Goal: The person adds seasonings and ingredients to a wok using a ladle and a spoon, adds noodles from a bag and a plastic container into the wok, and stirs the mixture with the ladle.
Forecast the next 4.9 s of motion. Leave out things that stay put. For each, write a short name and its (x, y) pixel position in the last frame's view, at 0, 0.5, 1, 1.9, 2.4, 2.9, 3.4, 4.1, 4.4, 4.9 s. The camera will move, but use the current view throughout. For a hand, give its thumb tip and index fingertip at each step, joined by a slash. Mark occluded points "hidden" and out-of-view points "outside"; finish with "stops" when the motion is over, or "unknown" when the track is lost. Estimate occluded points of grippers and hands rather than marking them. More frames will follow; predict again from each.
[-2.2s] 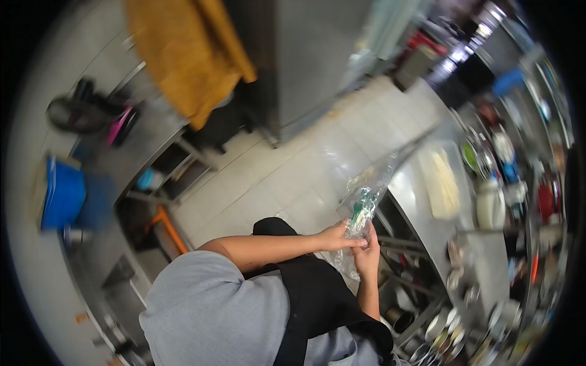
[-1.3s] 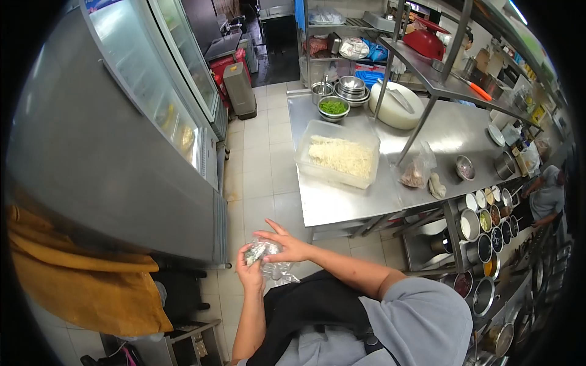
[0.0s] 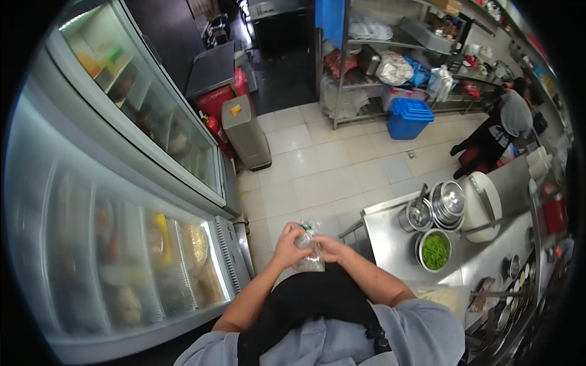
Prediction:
clear plastic noodle bag: (309, 243) (257, 158) (239, 100) (227, 109) (261, 84) (268, 107) (262, 105) (262, 89) (281, 64) (359, 109)
yellow scrap: (235, 110) (235, 110) (235, 110) (252, 99) (261, 93) (264, 117) (260, 116) (261, 102) (276, 79) (349, 115)
gray trash bin: (245, 133) (245, 133) (245, 133) (245, 133) (248, 140) (245, 153) (250, 155) (236, 129) (244, 90) (295, 69)
left hand: (310, 246)/(304, 235) (255, 154)/(252, 153) (235, 101)/(230, 106) (224, 140)/(228, 145) (231, 154)/(236, 157) (241, 163)/(245, 165) (250, 166)/(254, 168) (241, 151)/(244, 155) (236, 117)/(239, 122) (287, 62)/(283, 65)
right hand: (307, 237)/(298, 241) (251, 160)/(253, 147) (247, 98)/(252, 88) (233, 107)/(231, 107) (261, 89)/(262, 87) (265, 112)/(265, 115) (261, 112)/(260, 113) (261, 97)/(258, 99) (278, 76)/(274, 77) (352, 113)/(351, 113)

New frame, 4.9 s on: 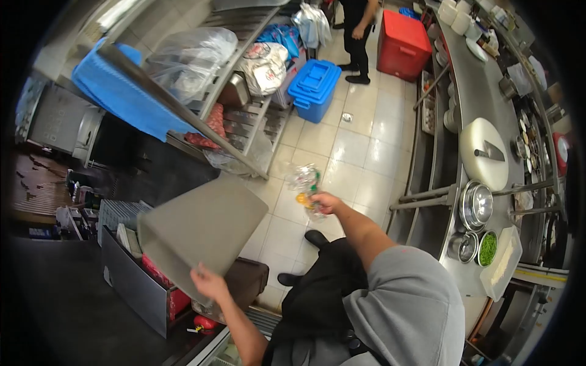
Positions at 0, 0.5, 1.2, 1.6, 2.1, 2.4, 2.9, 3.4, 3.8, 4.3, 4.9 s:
clear plastic noodle bag: (307, 185) (380, 193) (357, 151) (303, 121) hidden hidden hidden hidden hidden hidden hidden
yellow scrap: (303, 199) (373, 208) (352, 166) (297, 137) hidden hidden hidden hidden hidden hidden hidden
gray trash bin: (201, 234) (286, 202) (297, 141) (291, 140) stops
brown trash bin: (242, 284) (242, 284) (242, 284) (242, 284) (242, 284) (242, 284) (226, 287) (198, 273) (195, 280) (176, 297) (98, 231)
left hand: (199, 265)/(200, 268) (282, 193)/(277, 194) (312, 169)/(309, 167) (308, 233)/(302, 229) (249, 322)/(256, 321) (218, 329)/(225, 321) (209, 326)/(218, 316) (196, 335)/(202, 321) (173, 330)/(176, 313) (151, 348)/(151, 333) outside/(108, 337)
right hand: (309, 201)/(305, 198) (376, 212)/(373, 208) (357, 170)/(355, 164) (314, 127)/(313, 132) (271, 224)/(270, 226) (225, 281)/(231, 279) (209, 287)/(218, 286) (209, 288)/(212, 284) (183, 288)/(190, 278) (150, 308)/(158, 288) (130, 248)/(127, 234)

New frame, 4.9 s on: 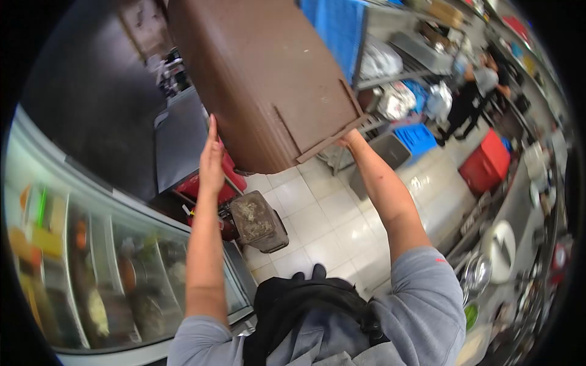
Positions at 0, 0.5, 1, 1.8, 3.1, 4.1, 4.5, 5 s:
brown trash bin: (266, 82) (344, 199) (356, 285) (370, 350) outside hidden hidden outside
left hand: (218, 145)/(216, 119) (314, 204)/(323, 208) (348, 271)/(345, 281) (363, 305)/(342, 299) outside outside (499, 349)/(496, 349) (483, 365)/(477, 361)
right hand: (332, 102)/(313, 99) (379, 208)/(373, 204) (383, 305)/(375, 305) (385, 360)/(384, 357) outside outside outside (513, 327)/(518, 320)

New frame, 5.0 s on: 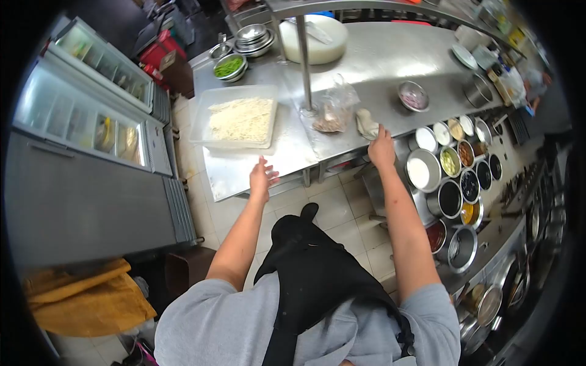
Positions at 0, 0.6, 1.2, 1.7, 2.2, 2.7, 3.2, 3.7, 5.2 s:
translucent plastic noodle container: (236, 118) (249, 126) (362, 198) (427, 305) (447, 333) (459, 338) (459, 343) (458, 337) (457, 345)
handful of white noodles: (240, 117) (240, 117) (357, 178) (430, 276) (451, 311) (463, 335) (467, 342) (458, 331) (462, 347)
left hand: (260, 156)/(268, 162) (251, 166)/(243, 156) (325, 234)/(325, 219) (396, 308)/(404, 299) (437, 322)/(442, 319) (452, 327)/(454, 324) (453, 334)/(456, 330) (450, 329)/(452, 325) (453, 335)/(457, 330)
right hand: (376, 139)/(383, 125) (288, 134)/(289, 124) (357, 210)/(380, 187) (430, 312)/(445, 305) (451, 326)/(463, 333) (464, 353)/(473, 352) (472, 358)/(475, 360) (467, 347)/(465, 348) (472, 360)/(470, 360)

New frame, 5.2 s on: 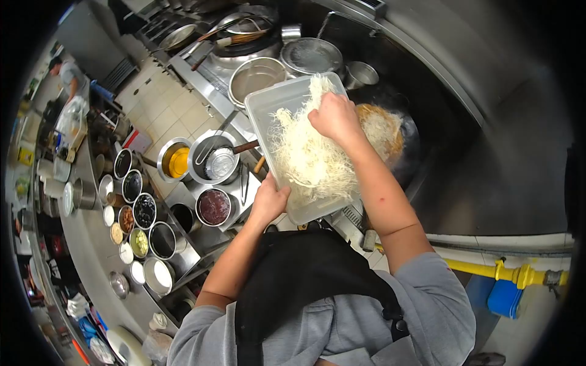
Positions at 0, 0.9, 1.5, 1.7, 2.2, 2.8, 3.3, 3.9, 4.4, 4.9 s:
translucent plastic noodle container: (306, 148) (323, 136) (341, 141) (342, 137) (351, 132) (358, 129) (355, 131) (322, 125) (283, 137) (254, 179)
handful of white noodles: (315, 114) (320, 113) (336, 117) (352, 107) (392, 93) (394, 85) (399, 86) (430, 108) (367, 132) (367, 137)
left hand: (285, 187)/(280, 171) (299, 173)/(299, 160) (315, 173)/(316, 162) (316, 170)/(316, 159) (322, 163)/(322, 154) (327, 158)/(329, 149) (323, 157)/(325, 147) (294, 157)/(296, 150) (258, 178)/(259, 170) (247, 237)/(239, 222)
right hand: (320, 111)/(324, 109) (325, 112)/(332, 99) (347, 132)/(352, 119) (364, 121)/(374, 105) (403, 105)/(412, 93) (405, 95)/(414, 82) (414, 81)/(418, 70) (448, 103)/(453, 97) (381, 139)/(386, 131) (377, 119)/(377, 119)

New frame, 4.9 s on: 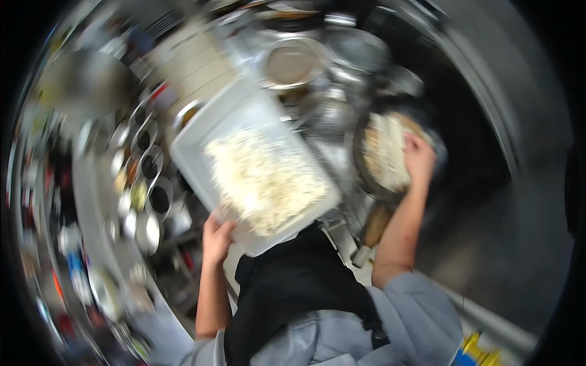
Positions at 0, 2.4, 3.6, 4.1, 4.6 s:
long-handled metal ladle: (298, 130) (298, 130) (298, 130) (349, 130) (416, 181)

